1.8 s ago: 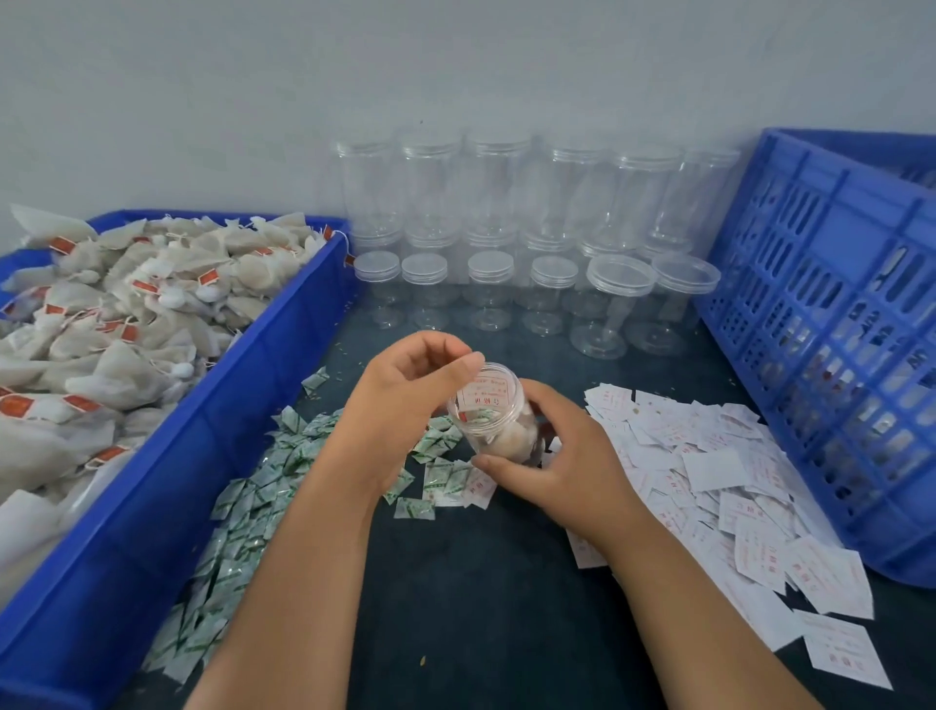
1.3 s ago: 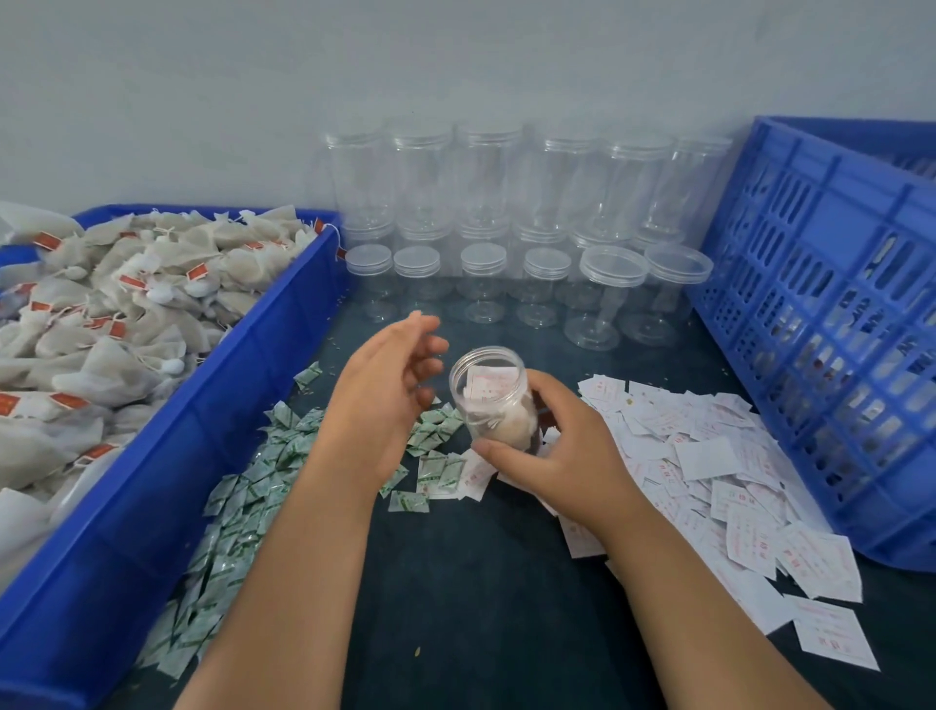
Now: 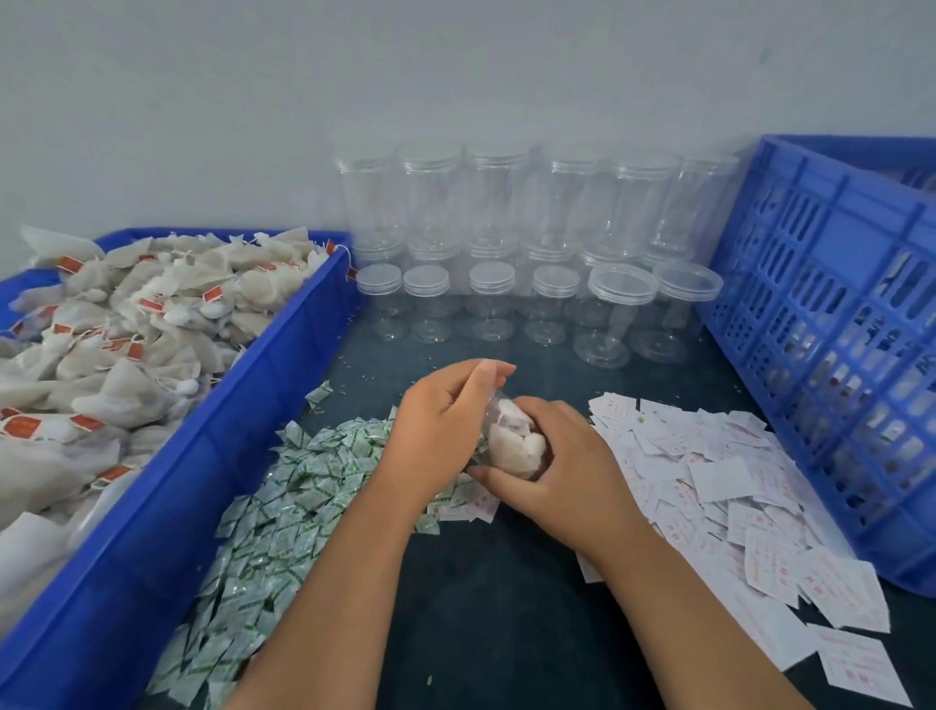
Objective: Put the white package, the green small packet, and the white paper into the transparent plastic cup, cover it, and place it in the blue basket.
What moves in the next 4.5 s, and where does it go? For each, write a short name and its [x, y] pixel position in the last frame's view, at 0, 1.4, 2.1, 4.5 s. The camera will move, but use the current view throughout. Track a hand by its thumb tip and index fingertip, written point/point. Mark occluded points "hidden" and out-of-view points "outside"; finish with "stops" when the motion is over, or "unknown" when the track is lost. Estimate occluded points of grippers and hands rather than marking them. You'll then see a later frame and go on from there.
clear round lid: [484, 401] [504, 383] [496, 388] hidden
left hand: [482, 365]/[515, 368] [507, 374]/[499, 343] [528, 384]/[520, 341] [792, 416]/[869, 430]
right hand: [469, 471]/[496, 421] [480, 446]/[495, 429] [488, 456]/[493, 444] [900, 215]/[894, 210]

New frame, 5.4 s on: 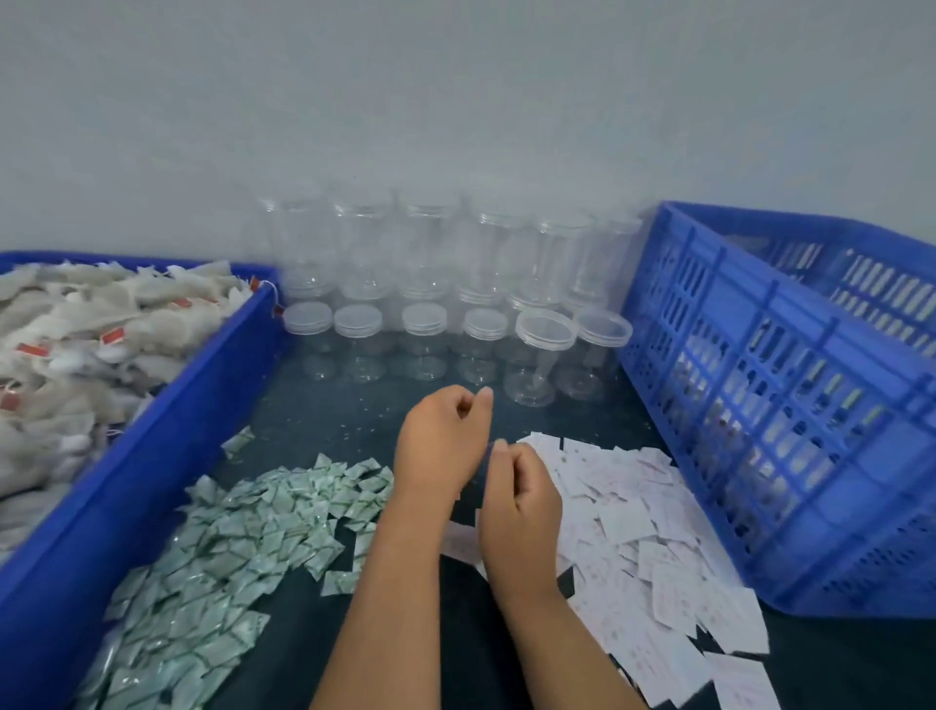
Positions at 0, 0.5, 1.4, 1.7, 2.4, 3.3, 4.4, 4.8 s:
small clear plastic jar: [361, 354] [385, 394] [440, 484] [443, 489] [447, 476] [435, 458] [450, 468] [449, 466]
clear round lid: [358, 319] [367, 317] [426, 455] [421, 460] [428, 445] [363, 451] [393, 506] [393, 506]
left hand: [482, 387]/[476, 428] [386, 330]/[356, 296] [463, 482]/[431, 424] [460, 487]/[433, 395] [449, 461]/[416, 389] [378, 419]/[368, 436] [270, 347]/[275, 371] outside
right hand: [498, 449]/[493, 492] [465, 458]/[464, 510] [403, 499]/[434, 431] [400, 518]/[409, 451] [394, 512]/[421, 453] [412, 491]/[442, 438] [387, 529]/[432, 455] [383, 527]/[430, 454]

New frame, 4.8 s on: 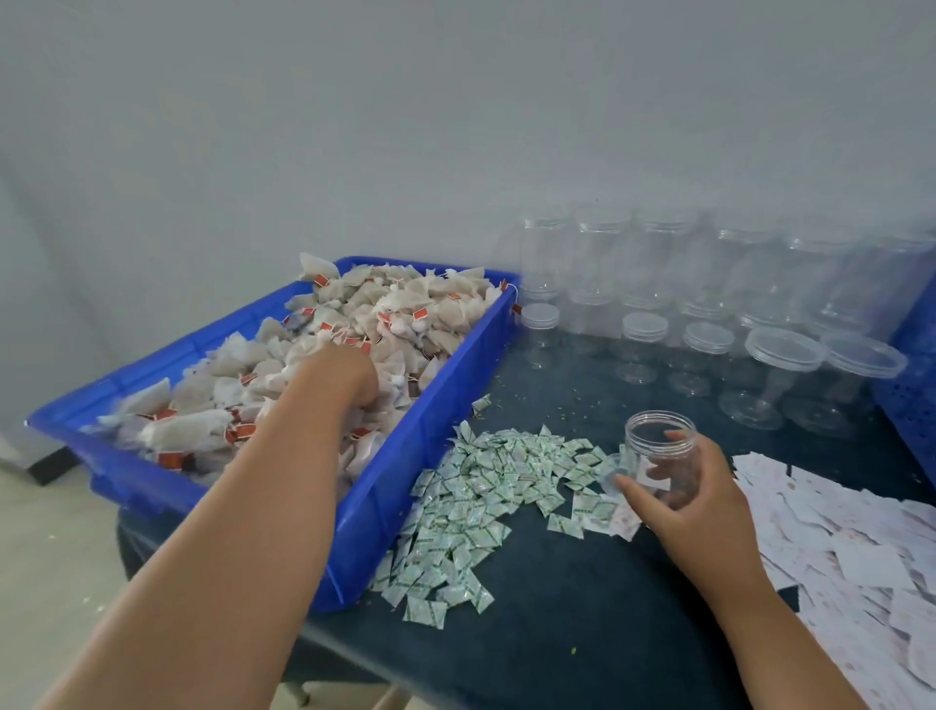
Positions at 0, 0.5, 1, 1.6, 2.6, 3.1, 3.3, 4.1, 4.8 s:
small clear plastic jar: [661, 460] [660, 459] [637, 466] [642, 463] [640, 470] [641, 469] [648, 469] [642, 471] [667, 453]
bunch of white tea bags: hidden [393, 308] [579, 381] [610, 416] [627, 450] [647, 450] [656, 453] [648, 482] [667, 464]
left hand: [361, 402]/[353, 381] [403, 291]/[394, 304] [603, 362]/[597, 369] [644, 410]/[627, 404] [665, 413]/[645, 413] [645, 375]/[676, 388] [650, 403]/[648, 394] [641, 414]/[627, 455] [573, 426]/[566, 437]
right hand: [611, 486]/[656, 437] [611, 484]/[650, 442] [600, 500]/[628, 442] [602, 493]/[637, 439] [598, 495]/[632, 445] [600, 491]/[633, 445] [607, 487]/[637, 441] [597, 496]/[634, 446] [626, 468]/[663, 439]

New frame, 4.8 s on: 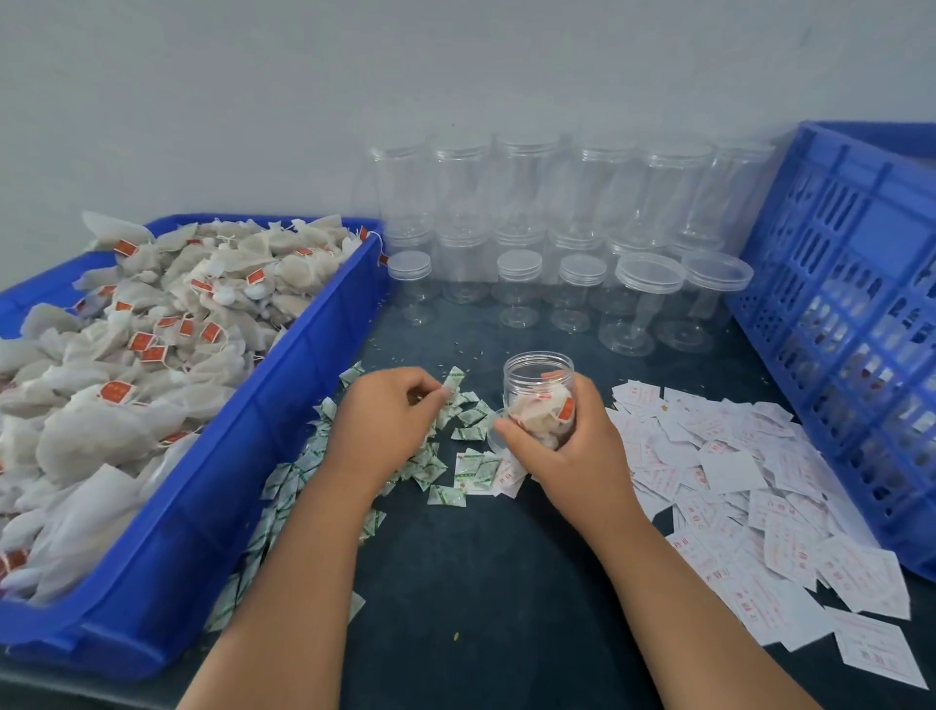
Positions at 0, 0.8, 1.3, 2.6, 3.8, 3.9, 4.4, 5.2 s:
small clear plastic jar: [540, 400] [505, 425] [698, 367] [567, 390] [595, 378] [610, 374] [564, 392] [530, 443]
clear round lid: hidden hidden hidden [522, 407] [522, 407] [522, 407] [501, 358] [521, 380]
bunch of white tea bags: [541, 411] [513, 437] [693, 382] [571, 402] [595, 392] [609, 387] [566, 405] [534, 457]
small green packet: [450, 384] [487, 424] [667, 354] [545, 394] hidden hidden [539, 402] [509, 425]
white paper slip with red print: hidden hidden [533, 447] [488, 323] [594, 356] [612, 354] [555, 375] hidden
left hand: [447, 384]/[441, 398] [495, 415]/[493, 356] [532, 442]/[540, 440] [481, 334]/[489, 341] [508, 396]/[483, 380] [521, 416]/[478, 390] [517, 344]/[495, 355] [522, 338]/[546, 359]
right hand: [498, 425]/[537, 385] [467, 461]/[495, 392] [650, 357]/[699, 354] [529, 410]/[566, 361] [550, 397]/[591, 354] [565, 385]/[607, 355] [527, 421]/[566, 371] [513, 434]/[492, 424]

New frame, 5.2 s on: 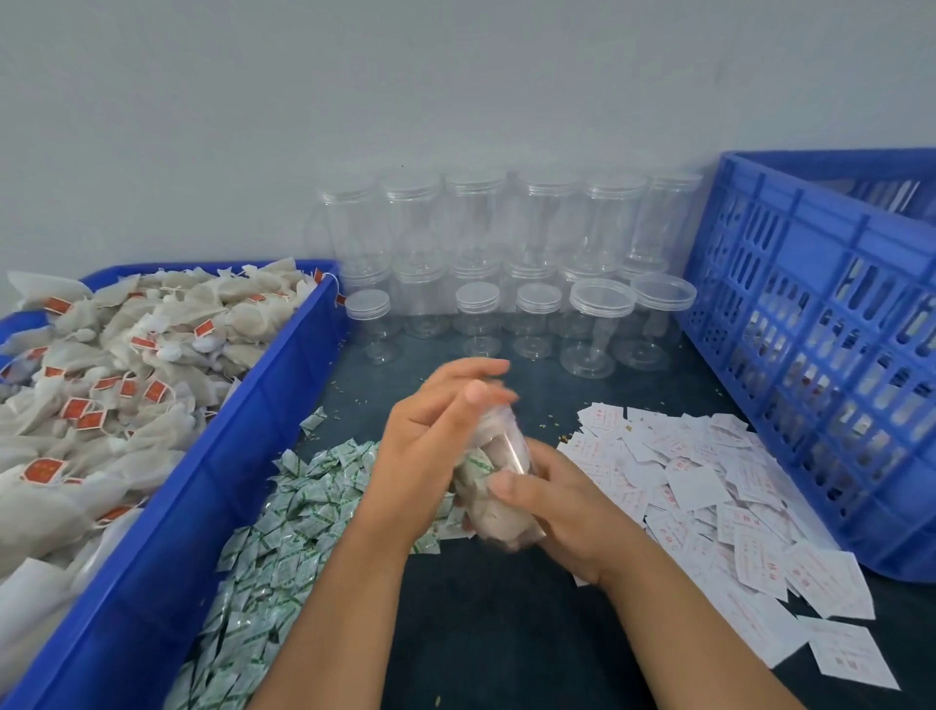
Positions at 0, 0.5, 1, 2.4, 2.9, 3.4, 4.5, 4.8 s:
small clear plastic jar: [497, 483] [495, 472] [499, 462] hidden hidden hidden hidden hidden
bunch of white tea bags: [503, 498] [500, 481] [502, 462] hidden hidden hidden hidden hidden
left hand: [480, 379]/[506, 397] [514, 412]/[492, 370] [497, 381]/[498, 354] [887, 481]/[898, 460] [782, 415]/[803, 397] [744, 395]/[770, 383] [488, 299]/[476, 319] [393, 312]/[359, 277]
right hand: [480, 477]/[458, 466] [468, 472]/[473, 465] [469, 467]/[472, 429] [805, 203]/[813, 205] unknown

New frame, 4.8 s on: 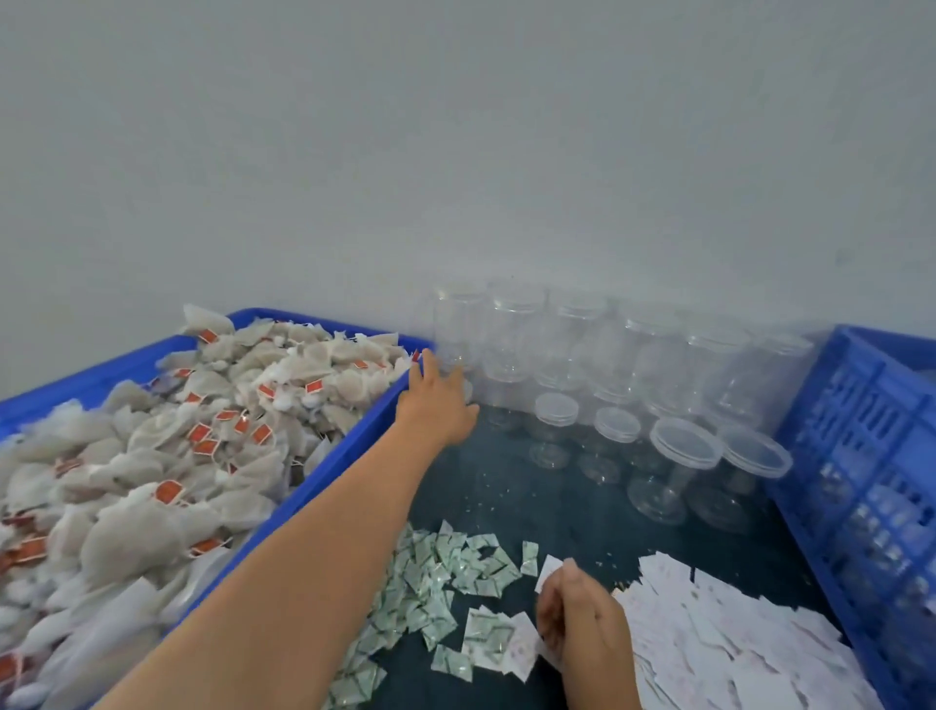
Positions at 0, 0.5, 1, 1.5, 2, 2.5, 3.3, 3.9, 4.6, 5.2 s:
small clear plastic jar: [456, 424] [462, 427] [543, 578] [545, 576] [543, 595] [565, 556] [568, 572] [567, 572] [564, 572] [509, 594]
clear round lid: [462, 388] [469, 403] [549, 534] [541, 535] [520, 551] [464, 490] [507, 604] [507, 604] [507, 604] hidden
bunch of white tea bags: hidden hidden hidden hidden hidden hidden hidden hidden [223, 392] [497, 488]
left hand: [475, 406]/[451, 367] [466, 411]/[459, 384] [563, 552]/[546, 469] [583, 552]/[557, 495] [561, 538]/[545, 528] [473, 469]/[483, 490] [513, 489]/[507, 491] [186, 551]/[248, 492] [250, 366]/[217, 382] [485, 481]/[484, 473]
right hand: [564, 571]/[543, 628] [561, 567]/[549, 625] [492, 585]/[518, 531] [511, 604]/[542, 562] [505, 605]/[532, 547] [534, 578]/[581, 532] [514, 603]/[558, 548] [510, 592]/[554, 569] [509, 592]/[548, 572] [467, 644]/[505, 584]

